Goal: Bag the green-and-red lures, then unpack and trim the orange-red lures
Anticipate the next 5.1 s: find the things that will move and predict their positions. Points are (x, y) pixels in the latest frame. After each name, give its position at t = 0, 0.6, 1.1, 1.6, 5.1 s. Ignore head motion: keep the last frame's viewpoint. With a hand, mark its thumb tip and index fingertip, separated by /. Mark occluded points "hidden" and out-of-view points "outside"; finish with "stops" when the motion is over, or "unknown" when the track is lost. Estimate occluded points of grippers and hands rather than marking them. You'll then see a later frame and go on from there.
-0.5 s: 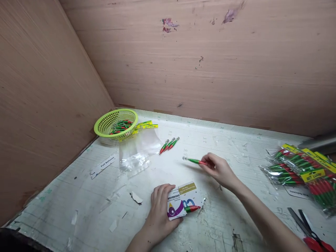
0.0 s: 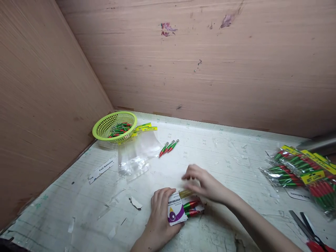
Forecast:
small white and purple cardboard box: (182, 206) (182, 204) (181, 205) (182, 204) (198, 211)
green-and-red lure: (192, 213) (192, 213) (192, 213) (192, 213) (207, 210)
green-and-red lure: (191, 204) (191, 204) (191, 204) (191, 204) (205, 212)
green-and-red lure: (173, 146) (176, 149) (188, 200) (187, 199) hidden
green-and-red lure: (163, 150) (163, 150) (163, 150) (163, 150) (190, 209)
right hand: (185, 182)/(182, 180) (179, 151)/(178, 154) (190, 197)/(191, 198) (164, 153)/(165, 153) (206, 220)/(198, 210)

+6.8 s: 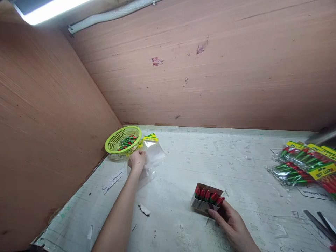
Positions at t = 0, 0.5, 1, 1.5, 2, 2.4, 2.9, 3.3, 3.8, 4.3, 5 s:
small white and purple cardboard box: (207, 200) (196, 217) (208, 210) (208, 210) (207, 214) (213, 210) (210, 217) (216, 221) (226, 227) (222, 224) (229, 230)
clear bag with yellow header: (149, 152) (178, 171) (185, 179) (187, 173) (188, 174) (191, 178) (189, 173) (193, 176) (193, 197) (189, 198) (195, 204)
green-and-red lure: (219, 202) (208, 207) (219, 200) (217, 199) (215, 200) (224, 197) (216, 199) (219, 198) (217, 199) (210, 198) (202, 198)
green-and-red lure: (213, 198) (200, 204) (212, 197) (211, 197) (209, 199) (217, 196) (210, 200) (214, 201) (214, 204) (208, 204) (200, 202)
green-and-red lure: (207, 196) (195, 204) (205, 197) (205, 198) (204, 199) (211, 197) (206, 203) (209, 205) (213, 211) (206, 210) (196, 206)
green-and-red lure: (203, 194) (189, 205) (201, 197) (200, 198) (198, 200) (206, 198) (201, 205) (205, 209) (211, 217) (205, 215) (193, 210)
green-and-red lure: (197, 192) (184, 205) (195, 196) (195, 199) (194, 201) (201, 198) (196, 208) (200, 212) (210, 224) hidden hidden
left hand: (144, 151)/(142, 152) (179, 172)/(175, 171) (183, 175)/(182, 178) (187, 178)/(190, 180) (190, 179)/(195, 181) (185, 176)/(192, 182) (192, 182)/(198, 185) (195, 188)/(202, 190) (194, 210)/(186, 214) (209, 213)/(209, 206) (202, 213)/(209, 221)
right hand: (211, 208)/(206, 197) (208, 221)/(200, 215) (218, 215)/(213, 211) (219, 218)/(213, 206) (221, 218)/(216, 206) (228, 215)/(225, 204) (225, 216)/(218, 205) (228, 213)/(221, 205) (229, 207)/(225, 209) (219, 203)/(219, 208) (223, 204)/(227, 212)

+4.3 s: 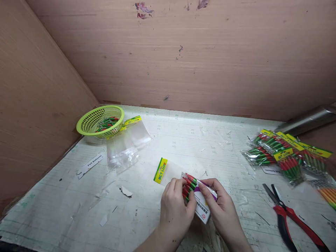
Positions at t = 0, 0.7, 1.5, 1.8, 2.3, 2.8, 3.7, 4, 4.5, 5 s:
small white and purple cardboard box: (200, 201) (205, 205) (232, 196) stops
clear bag with yellow header: (172, 180) (177, 185) (168, 183) (166, 183) (168, 184) (170, 185) (167, 180) stops
green-and-red lure: (192, 179) (185, 179) (178, 180) (175, 177) stops
green-and-red lure: (190, 184) (182, 183) (173, 183) (169, 179) (171, 181) hidden hidden hidden hidden hidden
green-and-red lure: (187, 190) (178, 187) (169, 184) (166, 182) (168, 183) hidden hidden hidden hidden hidden
green-and-red lure: (185, 195) (175, 190) (165, 186) (163, 186) (166, 185) hidden hidden hidden hidden hidden
left hand: (190, 192)/(190, 186) (183, 192)/(189, 199) (179, 195)/(183, 203) (180, 194)/(187, 196) (182, 195)/(187, 199) (182, 203)/(182, 182) (176, 194)/(183, 196) (177, 193)/(183, 196) (177, 197)/(183, 199) (174, 201)/(179, 189)
right hand: (201, 184)/(199, 188) (203, 185)/(206, 191) (192, 196)/(191, 197) (192, 197)/(190, 198) (193, 208)/(191, 213) (196, 192)/(190, 192) (190, 198)/(185, 198) (189, 199)/(182, 195) (189, 200)/(184, 200) (189, 196)/(185, 198)

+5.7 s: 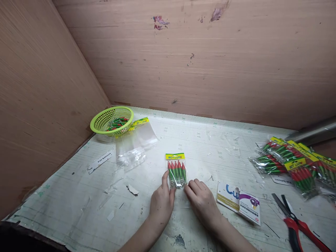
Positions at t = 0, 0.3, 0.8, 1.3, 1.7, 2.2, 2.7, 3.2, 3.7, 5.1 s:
clear bag with yellow header: (176, 172) (174, 170) (174, 169) (175, 173) (174, 173) (174, 179) (172, 179) (174, 180) (174, 178) (176, 178)
green-and-red lure: (184, 172) (182, 169) (182, 170) (182, 170) (182, 171) (181, 176) (180, 179) (181, 179) (182, 176) (184, 176)
green-and-red lure: (180, 171) (180, 171) (179, 170) (178, 170) (178, 171) (178, 177) (176, 179) (178, 178) (178, 176) (181, 175)
green-and-red lure: (176, 172) (176, 171) (175, 171) (175, 171) (175, 172) (174, 178) (173, 179) (174, 178) (174, 176) (177, 175)
green-and-red lure: (173, 172) (173, 172) (172, 172) (172, 172) (171, 173) (170, 179) (169, 179) (170, 178) (171, 177) (173, 175)
green-and-red lure: (170, 173) (170, 173) (169, 173) (169, 173) (168, 173) (167, 179) (165, 179) (167, 178) (167, 177) (170, 175)
left hand: (170, 188)/(168, 172) (179, 186)/(184, 171) (179, 184)/(187, 175) (158, 200)/(175, 188) (171, 200)/(177, 204) (169, 204)/(174, 210) (167, 205)/(169, 210) (165, 201)/(168, 206) (168, 202)/(172, 206) (175, 180)/(167, 180)
right hand: (190, 187)/(187, 195) (189, 187)/(186, 195) (191, 186)/(188, 190) (189, 196)/(186, 199) (179, 206)/(179, 205) (202, 189)/(202, 196) (188, 209)/(178, 203) (190, 206)/(184, 210) (190, 209)/(186, 214) (197, 190)/(195, 189)

